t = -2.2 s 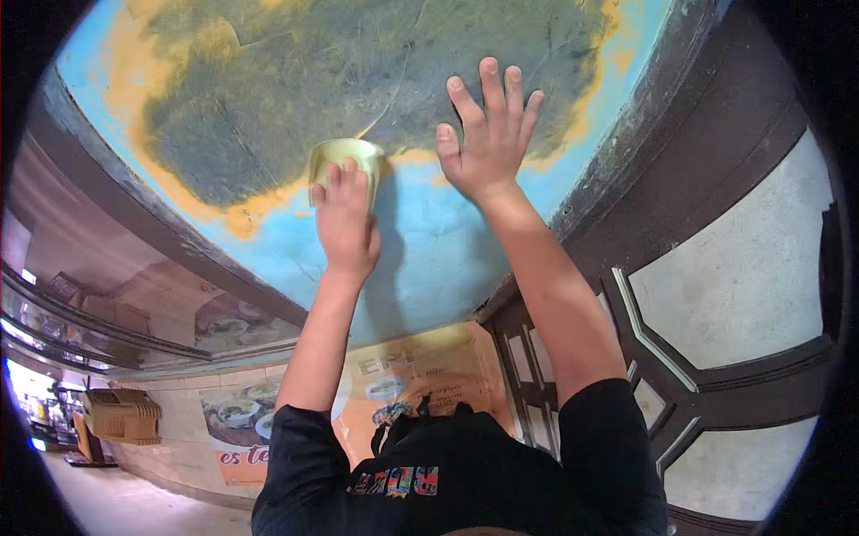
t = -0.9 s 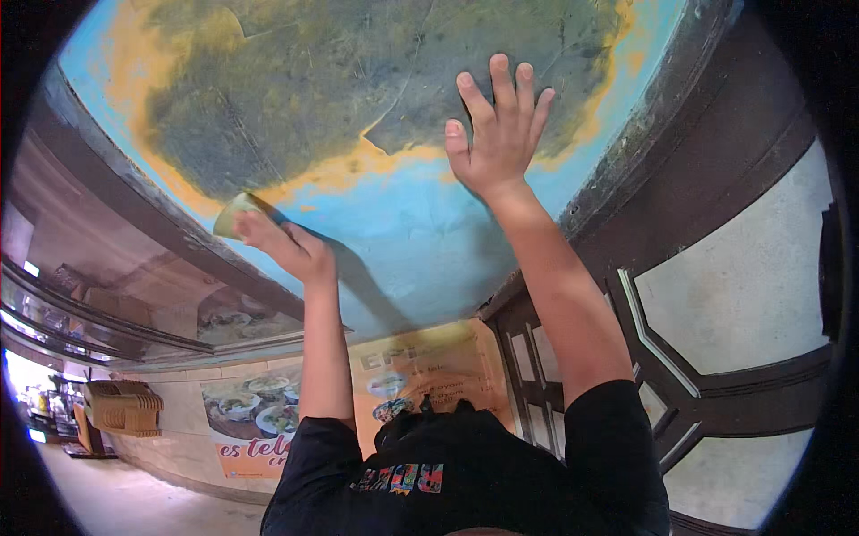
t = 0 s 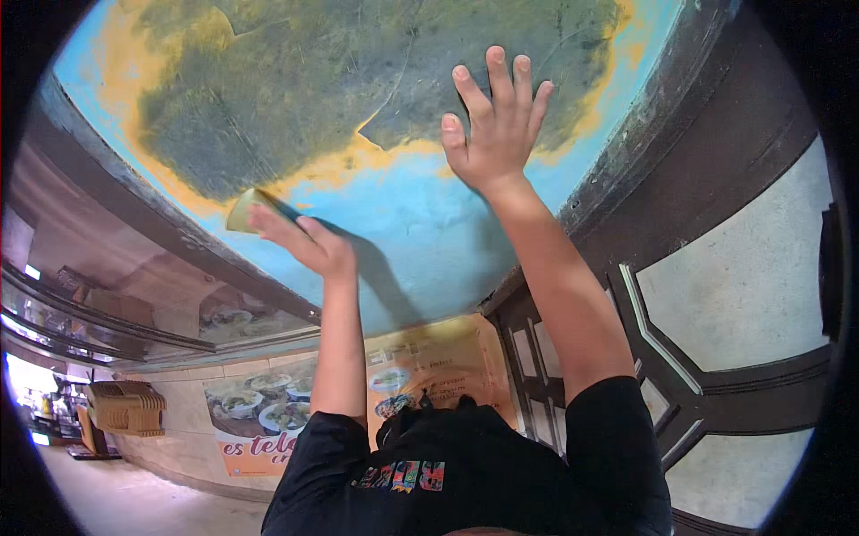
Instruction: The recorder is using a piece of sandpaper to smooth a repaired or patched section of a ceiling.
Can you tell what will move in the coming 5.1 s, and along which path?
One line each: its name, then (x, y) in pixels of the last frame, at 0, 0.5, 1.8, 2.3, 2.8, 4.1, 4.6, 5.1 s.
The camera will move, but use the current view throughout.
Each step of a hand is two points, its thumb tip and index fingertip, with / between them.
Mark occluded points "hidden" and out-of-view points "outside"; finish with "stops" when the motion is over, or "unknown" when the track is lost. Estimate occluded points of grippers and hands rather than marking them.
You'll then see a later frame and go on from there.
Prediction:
yellow-green sandpaper sheet: (255, 212) (210, 265) hidden hidden hidden hidden hidden hidden
left hand: (313, 219)/(263, 203) (255, 279)/(212, 263) unknown
right hand: (449, 112)/(456, 70) (399, 159)/(399, 103) unknown

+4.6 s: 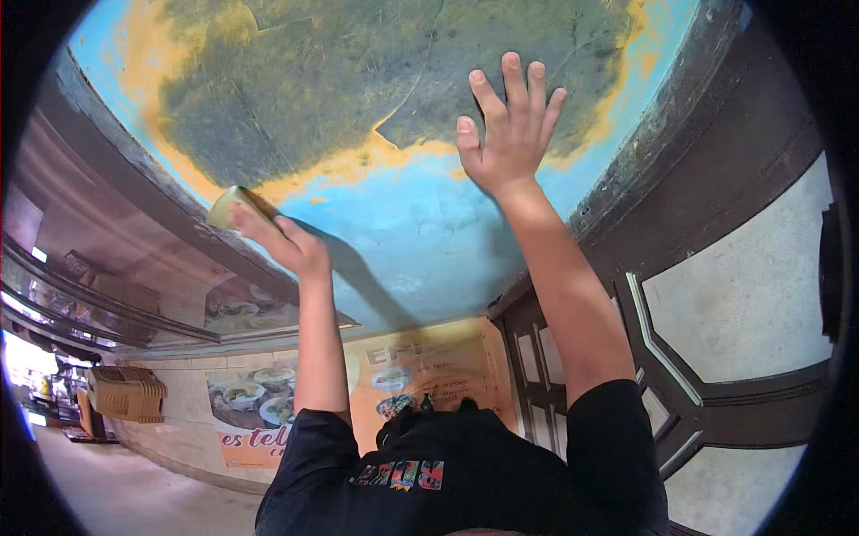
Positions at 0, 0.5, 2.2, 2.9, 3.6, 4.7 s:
yellow-green sandpaper sheet: (238, 209) (272, 174) (275, 117) (303, 98) (302, 101) (313, 88)
left hand: (291, 215)/(252, 198) (301, 194)/(273, 171) (315, 135)/(286, 113) (327, 119)/(308, 92) (327, 120)/(311, 94) (349, 102)/(321, 84)
right hand: (466, 114)/(471, 74) (450, 90)/(451, 53) (431, 60)/(435, 34) (420, 55)/(422, 29) unknown

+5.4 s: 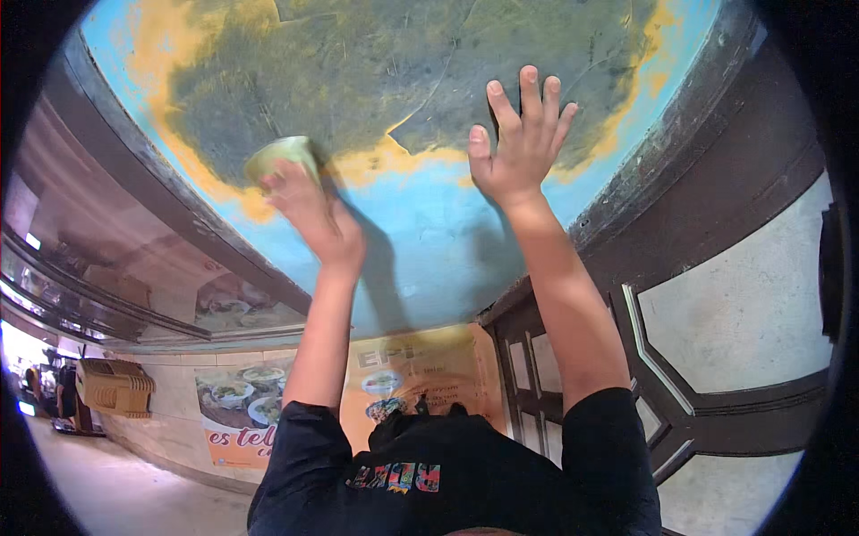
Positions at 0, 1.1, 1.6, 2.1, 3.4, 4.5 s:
yellow-green sandpaper sheet: (283, 163) (341, 169) (401, 170) (287, 199) (420, 148) (334, 166)
left hand: (331, 199)/(296, 161) (378, 197)/(353, 166) (418, 200)/(402, 167) (322, 215)/(293, 195) (432, 178)/(431, 142) (360, 185)/(340, 164)
right hand: (479, 122)/(489, 83) (493, 127)/(501, 92) (496, 127)/(503, 95) (499, 131)/(509, 97) (509, 130)/(520, 101) (513, 130)/(521, 105)

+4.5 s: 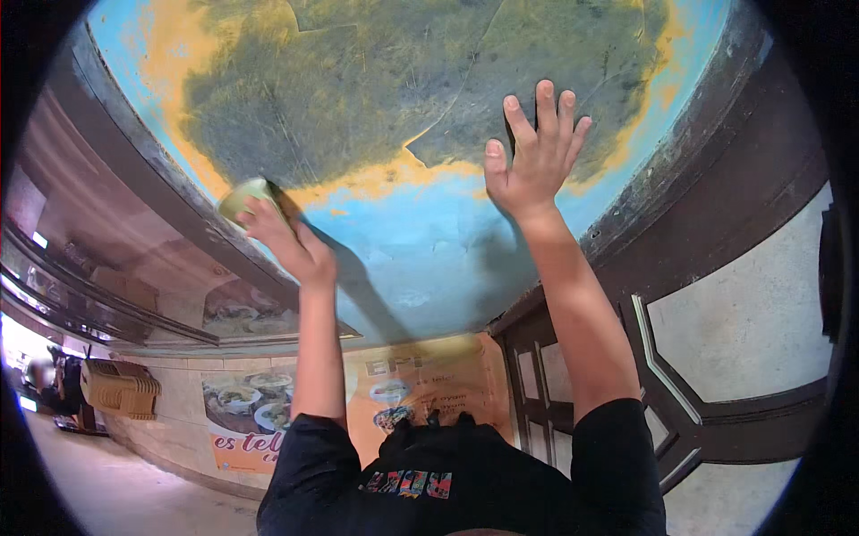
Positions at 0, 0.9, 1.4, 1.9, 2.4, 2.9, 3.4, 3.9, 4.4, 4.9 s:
yellow-green sandpaper sheet: (251, 202) (312, 190) (294, 173) (327, 186) (376, 197) (346, 185) (346, 191) (391, 183) (425, 182) (467, 180)
left hand: (289, 224)/(256, 201) (343, 218)/(323, 188) (331, 203)/(311, 172) (362, 213)/(341, 187) (394, 218)/(382, 191) (394, 206)/(364, 184) (385, 210)/(353, 193) (416, 203)/(397, 180) (437, 208)/(433, 178) (468, 206)/(473, 176)
right hand: (496, 138)/(506, 97) (505, 137)/(515, 104) (512, 140)/(521, 110) (512, 142)/(521, 114) (508, 145)/(516, 118) unknown

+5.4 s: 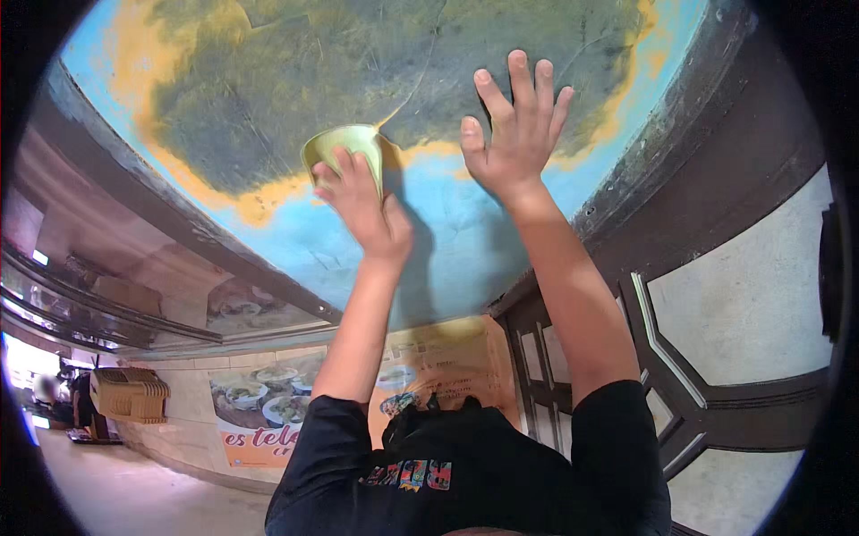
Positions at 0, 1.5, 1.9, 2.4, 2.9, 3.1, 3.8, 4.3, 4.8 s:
yellow-green sandpaper sheet: (345, 155) (346, 176) (340, 175) (344, 171) (356, 164) (341, 160) (364, 159) (365, 153) (318, 164)
left hand: (385, 197)/(370, 150) (372, 209)/(351, 173) (365, 206)/(343, 173) (373, 200)/(355, 170) (382, 189)/(362, 163) (380, 189)/(356, 160) (392, 187)/(371, 154) (400, 181)/(374, 150) (360, 176)/(322, 163)
right hand: (471, 114)/(476, 73) (480, 115)/(484, 79) (485, 114)/(491, 80) (490, 111)/(497, 79) (498, 112)/(503, 82) (495, 113)/(499, 81) (491, 110)/(498, 73) unknown

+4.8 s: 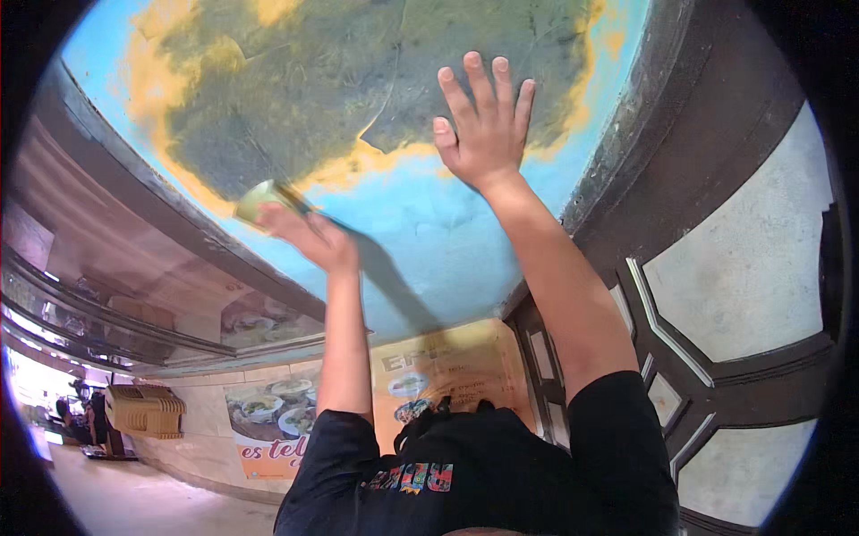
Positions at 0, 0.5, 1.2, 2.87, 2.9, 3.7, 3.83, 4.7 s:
yellow-green sandpaper sheet: (266, 205) (274, 208) (302, 188) (351, 148) (338, 148) (392, 144) (370, 144) (347, 171)
left hand: (312, 213)/(270, 203) (316, 215)/(277, 206) (339, 203)/(306, 189) (357, 171)/(335, 142) (361, 172)/(341, 140) (394, 175)/(399, 141) (389, 177)/(387, 142) (378, 190)/(356, 166)

